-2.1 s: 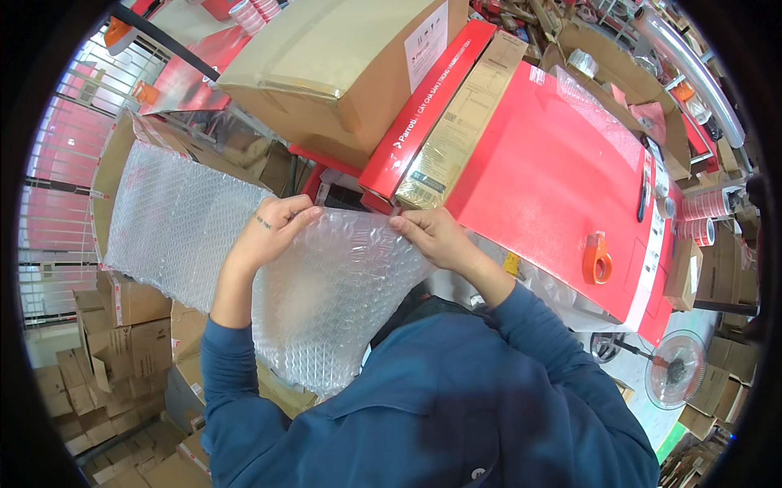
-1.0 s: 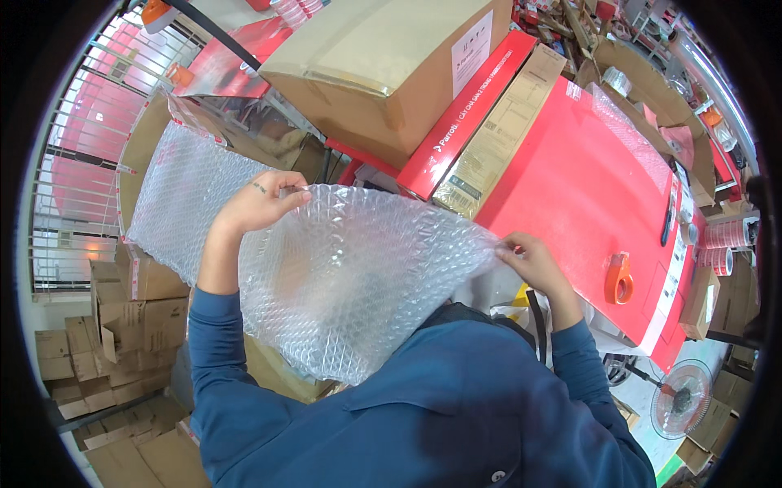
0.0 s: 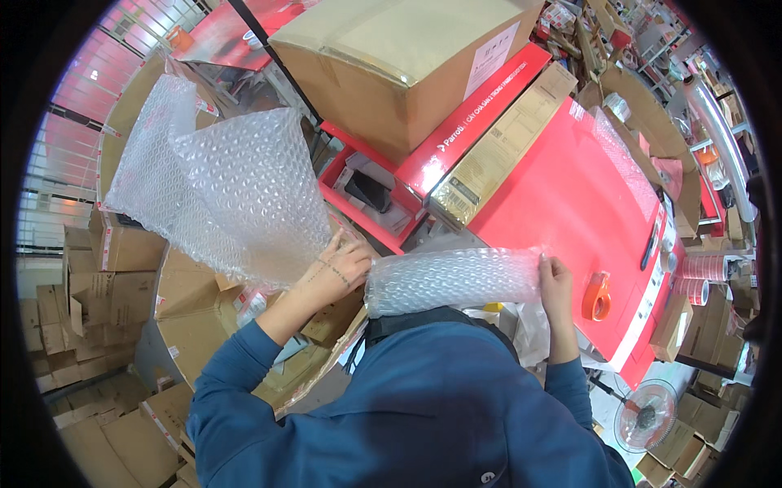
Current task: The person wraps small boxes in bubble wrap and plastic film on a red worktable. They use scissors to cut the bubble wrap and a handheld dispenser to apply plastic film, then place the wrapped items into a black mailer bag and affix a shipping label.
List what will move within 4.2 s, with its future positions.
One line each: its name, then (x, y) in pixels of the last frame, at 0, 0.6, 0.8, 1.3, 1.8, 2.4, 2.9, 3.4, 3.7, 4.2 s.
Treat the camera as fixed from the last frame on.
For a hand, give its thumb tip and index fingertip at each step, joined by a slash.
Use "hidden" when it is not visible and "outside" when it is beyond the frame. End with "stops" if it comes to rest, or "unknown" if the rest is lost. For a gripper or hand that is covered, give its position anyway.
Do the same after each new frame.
short bubble wrap sheet: (452, 278) (507, 281) (521, 305) (554, 321) (561, 276) (569, 277) (561, 269) (594, 289) stops
long bubble wrap sheet: (220, 189) (255, 185) (247, 149) (447, 180) stops
orange tape dispenser: (596, 298) (596, 298) (596, 298) (591, 285) (672, 309) (664, 295) stops
white paper label: (682, 332) (682, 332) (682, 332) (682, 332) (682, 332) (682, 332) (682, 332) (682, 332) (682, 322) (643, 363)
left hand: (361, 283)/(374, 262) (314, 257)/(301, 264) (277, 212)/(270, 166) (508, 292)/(506, 290) (512, 245)/(503, 248) (520, 246)/(516, 254) (514, 234)/(505, 239) (558, 279)/(576, 255) (552, 280)/(570, 253) (553, 278)/(569, 248)
right hand: (540, 252)/(538, 255) (425, 302)/(428, 309) (517, 281)/(504, 293) (577, 297)/(601, 287) (663, 321)/(677, 312) (650, 299)/(665, 294) (589, 326)/(604, 314) (601, 310)/(619, 300) (670, 323)/(684, 327) (634, 373)/(645, 368)

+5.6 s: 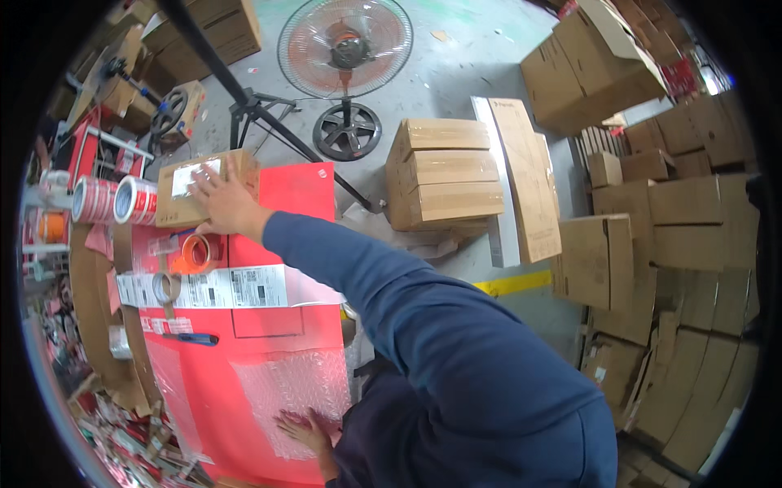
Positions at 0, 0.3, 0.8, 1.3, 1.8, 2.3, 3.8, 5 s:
short bubble wrap sheet: (293, 400) (293, 400) (293, 400) (293, 400) (293, 400) (293, 400) (283, 419) (291, 447)
small brown cardboard box: (455, 204) (455, 204) (446, 201) (390, 271) (306, 442) (295, 427) (269, 421) (272, 465)
left hand: (309, 408)/(279, 410) (310, 411)/(280, 410) (312, 422)/(284, 415) (306, 419)/(280, 416) (263, 453)/(261, 429) (315, 446)/(306, 441) (331, 439)/(334, 430) (315, 449)/(295, 421)
right hand: (195, 224)/(185, 182) (432, 184)/(449, 163) (450, 225)/(452, 177) (442, 271)/(409, 219) (304, 435)/(282, 426) (287, 372)/(288, 355) (294, 348)/(269, 369) (290, 431)/(246, 434)

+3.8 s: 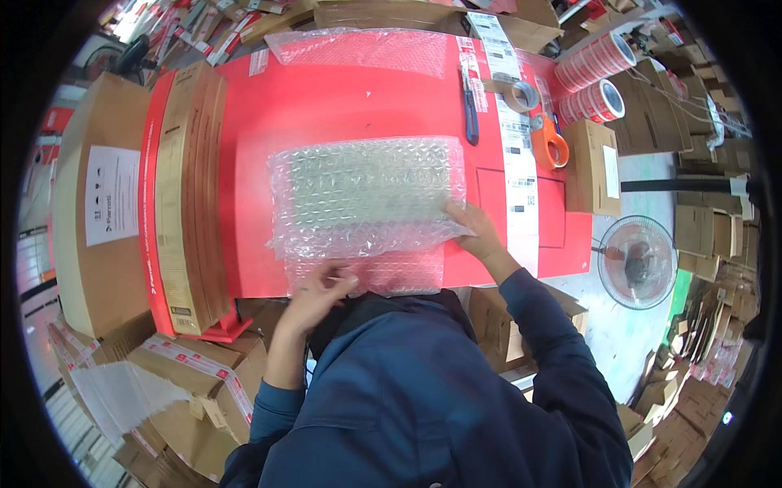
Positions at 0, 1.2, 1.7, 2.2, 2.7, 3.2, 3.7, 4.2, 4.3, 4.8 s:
short bubble wrap sheet: (367, 207) (330, 215) (330, 220) (326, 228) (321, 246) (337, 245) (347, 226) (370, 234) (386, 242) (373, 224)
orange tape dispenser: (550, 145) (550, 145) (550, 145) (550, 145) (550, 145) (550, 145) (550, 145) (550, 145) (550, 145) (556, 170)
small brown cardboard box: (369, 189) (340, 192) (348, 192) (345, 193) (337, 226) (364, 220) (360, 226) (369, 234) (387, 242) (371, 224)
left hand: (354, 275)/(347, 269) (314, 244)/(347, 214) (312, 232)/(353, 210) (307, 248)/(334, 224) (320, 245)/(340, 228) (339, 242)/(350, 234) (311, 252)/(290, 266) (352, 252)/(319, 232) (360, 264)/(334, 239) (356, 259)/(372, 241)
right hand: (451, 229)/(442, 203) (375, 225)/(377, 163) (405, 231)/(380, 196) (385, 257)/(364, 216) (361, 217)/(360, 166) (385, 238)/(396, 188) (379, 258)/(365, 225) (431, 261)/(426, 231) (518, 173)/(530, 163) (546, 180)/(540, 177)

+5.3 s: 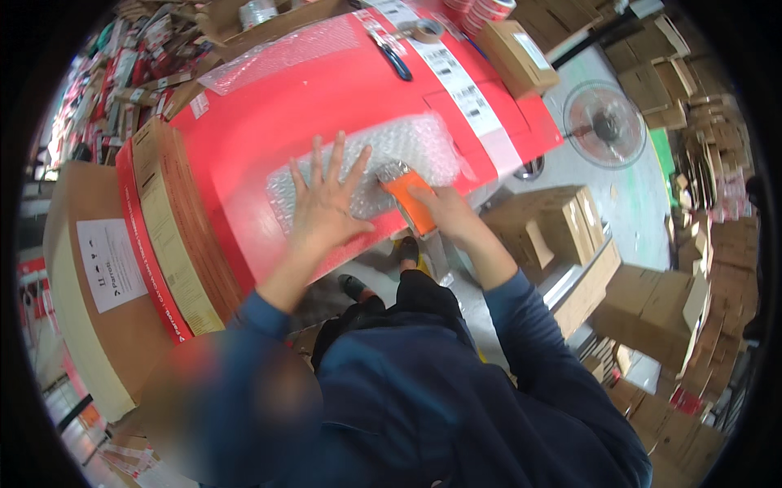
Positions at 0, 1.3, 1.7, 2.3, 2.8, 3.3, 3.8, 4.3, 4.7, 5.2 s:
short bubble wrap sheet: (367, 171) (400, 169) (397, 144) (384, 118) (387, 122) (379, 112) stops
orange tape dispenser: (409, 198) (452, 240) (542, 139) stops
small brown cardboard box: (364, 173) (401, 171) (400, 141) (387, 112) (387, 115) (378, 106) stops
blue utility knife: (392, 56) (392, 56) (392, 56) (392, 56) (445, 42) (464, 47) stops
left hand: (369, 219)/(369, 158) (379, 163)/(381, 131) (431, 170)/(438, 117) (296, 161)/(264, 169) (314, 173)/(303, 184) (218, 70)/(211, 79) outside outside outside (249, 94)/(261, 95)
right hand: (410, 188)/(411, 206) (441, 231)/(448, 230) (528, 149)/(540, 141) (468, 90)/(459, 104) (444, 56)/(450, 50) outside outside outside outside (411, 26)/(406, 33)

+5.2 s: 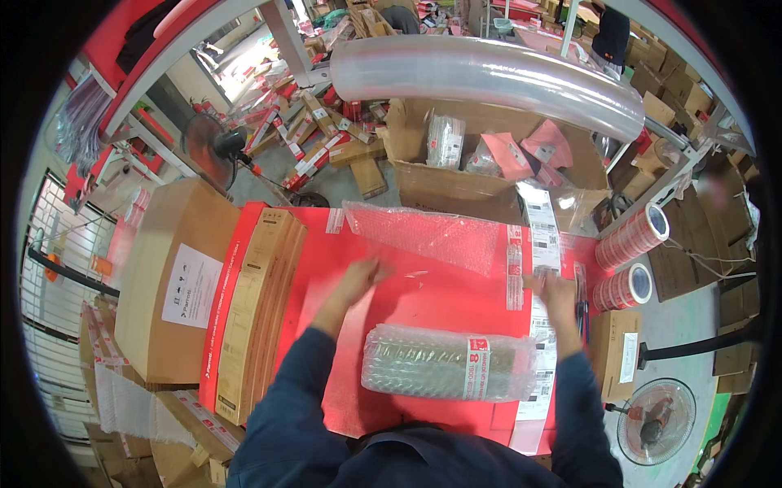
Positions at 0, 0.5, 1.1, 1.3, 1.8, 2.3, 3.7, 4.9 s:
short bubble wrap sheet: (448, 365) (448, 363) (437, 436) (442, 434) (452, 401) (468, 314) (451, 370) (437, 387)
small brown cardboard box: (447, 366) (447, 365) (437, 436) (440, 435) (450, 402) (469, 317) (451, 373) (437, 390)
clear plastic film roll: (495, 73) (495, 69) hidden hidden hidden hidden hidden (394, 88)
left hand: (374, 257)/(385, 261) (369, 332)/(380, 329) (365, 446)/(367, 447) (353, 436)/(354, 443) (349, 403)/(348, 383) (392, 262)/(404, 259) (387, 331)/(388, 309) (436, 435)/(430, 419)
right hand: (546, 275)/(539, 277) (520, 344)/(515, 340) (486, 467)/(482, 465) (489, 458)/(486, 457) (531, 427)/(527, 416) (542, 291)/(529, 278) (519, 351)/(514, 334) (470, 414)/(499, 352)

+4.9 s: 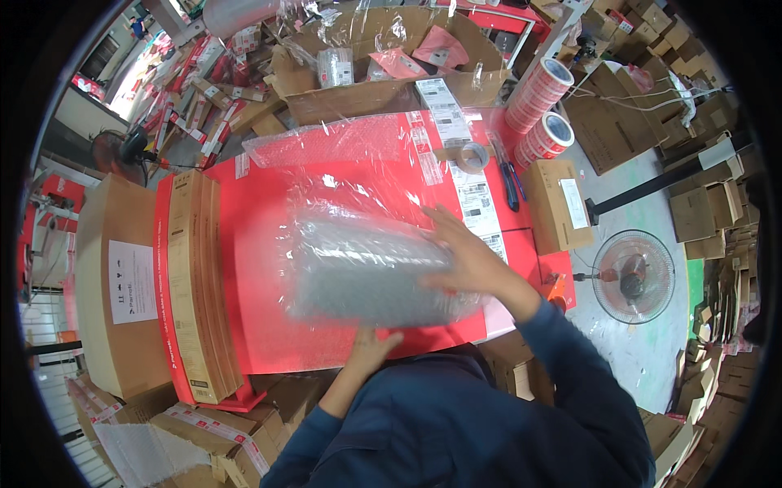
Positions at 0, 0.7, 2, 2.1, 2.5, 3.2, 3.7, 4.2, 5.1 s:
short bubble wrap sheet: (376, 271) (420, 332) (403, 241) (409, 243) (397, 254) (396, 275) (414, 316) (397, 267) (405, 315)
small brown cardboard box: (376, 272) (420, 334) (403, 241) (409, 243) (397, 254) (396, 275) (414, 319) (397, 267) (405, 315)
clear plastic film roll: (250, 9) hidden outside outside hidden hidden hidden hidden (255, 5)
left hand: (404, 333)/(393, 322) (357, 290)/(382, 310) (331, 218)/(337, 173) (336, 217)/(341, 177) (361, 253)/(369, 248) (335, 327)/(327, 303) (361, 282)/(356, 238) (361, 247)/(374, 259) (314, 339)/(297, 296)
right hand: (422, 288)/(426, 216) (463, 265)/(435, 294) (460, 222)/(431, 163) (463, 227)/(434, 175) (433, 241)/(419, 252) (465, 294)/(456, 272) (450, 280)/(441, 230) (423, 256)/(427, 253) (478, 358)/(488, 304)

